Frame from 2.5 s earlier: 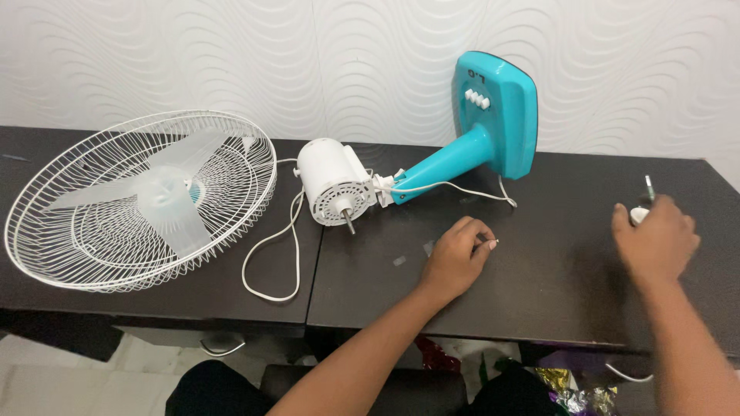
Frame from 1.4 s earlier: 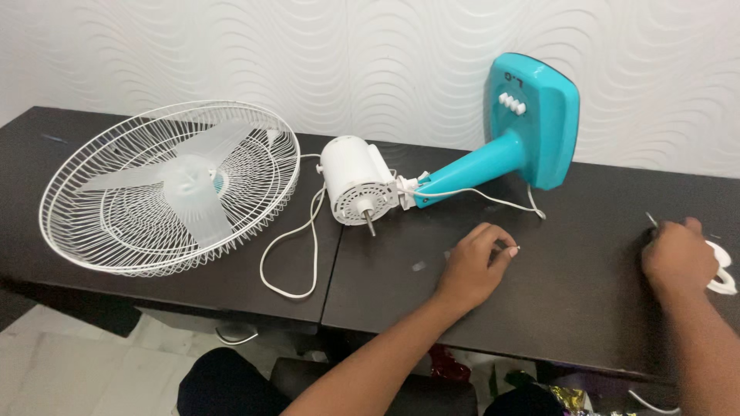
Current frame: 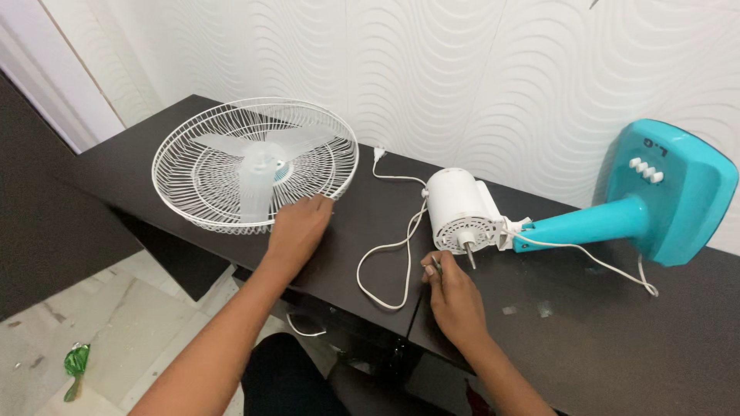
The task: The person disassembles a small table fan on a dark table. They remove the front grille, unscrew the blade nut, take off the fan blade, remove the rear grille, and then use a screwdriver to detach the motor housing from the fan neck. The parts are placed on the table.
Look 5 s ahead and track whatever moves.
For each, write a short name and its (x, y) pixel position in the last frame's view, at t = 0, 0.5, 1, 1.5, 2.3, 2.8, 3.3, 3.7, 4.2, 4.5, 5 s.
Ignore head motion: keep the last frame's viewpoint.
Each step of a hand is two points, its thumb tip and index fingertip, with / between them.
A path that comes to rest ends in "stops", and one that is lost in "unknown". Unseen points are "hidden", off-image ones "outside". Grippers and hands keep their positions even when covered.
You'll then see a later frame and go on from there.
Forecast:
white wire fan grilles with blade: (256, 165) (214, 149) (222, 139) stops
green-handled screwdriver: (436, 266) (420, 261) (369, 220) (338, 200) (322, 192) (321, 190) (338, 183) (365, 191) (409, 201) (558, 227) outside
small metal screw: hidden hidden (316, 204) (311, 203) (304, 202) (302, 201) (303, 199) (303, 199) (306, 194) stops
left hand: (320, 217)/(322, 211) (284, 201)/(283, 193) (314, 204)/(310, 201) (306, 202)/(299, 202) (302, 202)/(296, 201) (301, 204)/(297, 201) (300, 202)/(295, 198) (301, 204)/(297, 198) (311, 190)/(305, 188) (450, 206)/(447, 198) (632, 295)/(641, 280)
right hand: (430, 267)/(428, 264) (416, 262)/(417, 257) (362, 218)/(363, 215) (332, 207)/(334, 201) (313, 201)/(316, 196) (313, 201)/(314, 196) (322, 203)/(321, 188) (346, 209)/(346, 192) (386, 214)/(385, 193) (526, 231)/(519, 220) outside

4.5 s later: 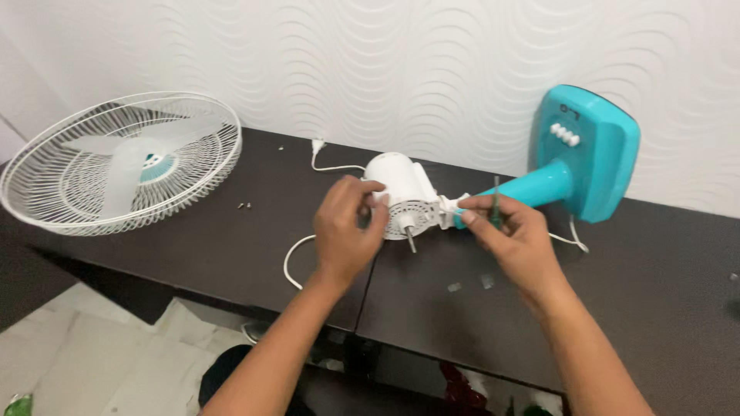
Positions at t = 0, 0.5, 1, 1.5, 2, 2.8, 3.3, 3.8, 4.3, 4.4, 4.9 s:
green-handled screwdriver: (496, 208) (739, 273) outside (722, 254) outside (669, 248) (661, 249) (705, 274) (739, 294) (724, 277) (562, 209)
white round blade cap nut: hidden hidden hidden hidden outside outside outside outside outside outside (563, 195)
white plastic locking ring: hidden hidden outside outside outside outside outside outside outside outside (560, 205)
small metal screw: hidden hidden hidden hidden (725, 285) (626, 261) (593, 267) (575, 283) (570, 272) (561, 263) (493, 235)
left hand: (384, 199)/(379, 190) (577, 267)/(583, 251) (563, 282)/(571, 265) (557, 278)/(564, 261) (560, 277)/(566, 261) (577, 272)/(581, 254) (594, 268)/(589, 264) (580, 283)/(574, 277) (569, 275)/(564, 268) (561, 268)/(556, 261) (491, 237)/(488, 228)
right hand: (465, 215)/(458, 205) (715, 272)/(720, 264) (737, 267)/outside (728, 272)/outside (736, 282)/outside (636, 265)/(638, 261) (617, 259)/(617, 253) (736, 303)/outside (732, 298)/outside (709, 281)/outside (543, 198)/(553, 189)

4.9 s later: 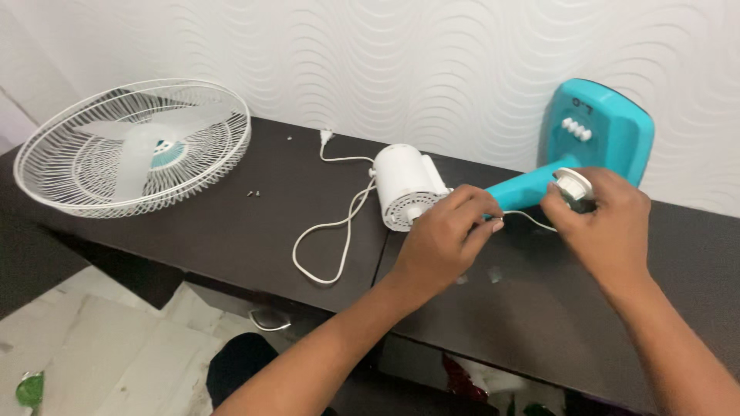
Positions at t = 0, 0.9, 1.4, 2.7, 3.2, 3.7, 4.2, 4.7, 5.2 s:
green-handled screwdriver: (572, 199) (289, 197) hidden (293, 180) (290, 184) (284, 186) (282, 188) (280, 188) (290, 180)
white round blade cap nut: (573, 183) (287, 189) (271, 171) (264, 172) (264, 172) (264, 172) (257, 168) (247, 160) (250, 154)
white plastic locking ring: (570, 191) (284, 195) hidden (279, 164) (279, 164) (279, 164) (279, 162) (279, 162) (280, 148)
small metal screw: (501, 223) (239, 203) hidden (252, 191) hidden hidden hidden hidden hidden
left hand: (499, 225)/(496, 215) (239, 208)/(235, 205) (246, 196)/(244, 193) (248, 199)/(242, 185) (240, 196)/(238, 182) (242, 195)/(236, 177) (251, 195)/(243, 175) stops
right hand: (553, 188)/(564, 178) (281, 198)/(292, 192) (272, 180)/(269, 162) (287, 185)/(286, 179) (286, 188)/(284, 185) (285, 193)/(274, 182) (281, 195)/(271, 179) (277, 191)/(277, 163) (285, 184)/(289, 163)

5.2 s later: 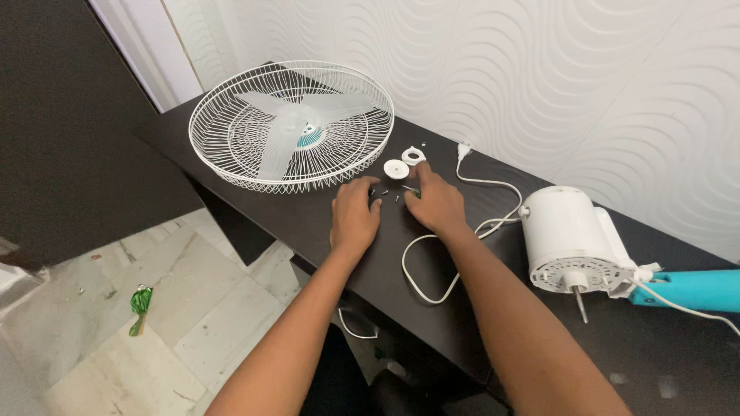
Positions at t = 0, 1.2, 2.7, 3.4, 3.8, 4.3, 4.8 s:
green-handled screwdriver: (413, 191) (413, 189) (416, 188) (409, 191) (410, 195) (471, 207) (686, 317)
left hand: (379, 203)/(376, 181) (386, 185)/(386, 173) (389, 196)/(388, 175) (387, 192)/(382, 173) (386, 193)/(381, 175) (387, 195)/(381, 176) (509, 254)/(509, 229)
right hand: (408, 194)/(416, 173) (398, 197)/(411, 183) (404, 201)/(404, 192) (403, 202)/(398, 186) (402, 198)/(402, 183) (444, 202)/(445, 175) (641, 286)/(644, 272)

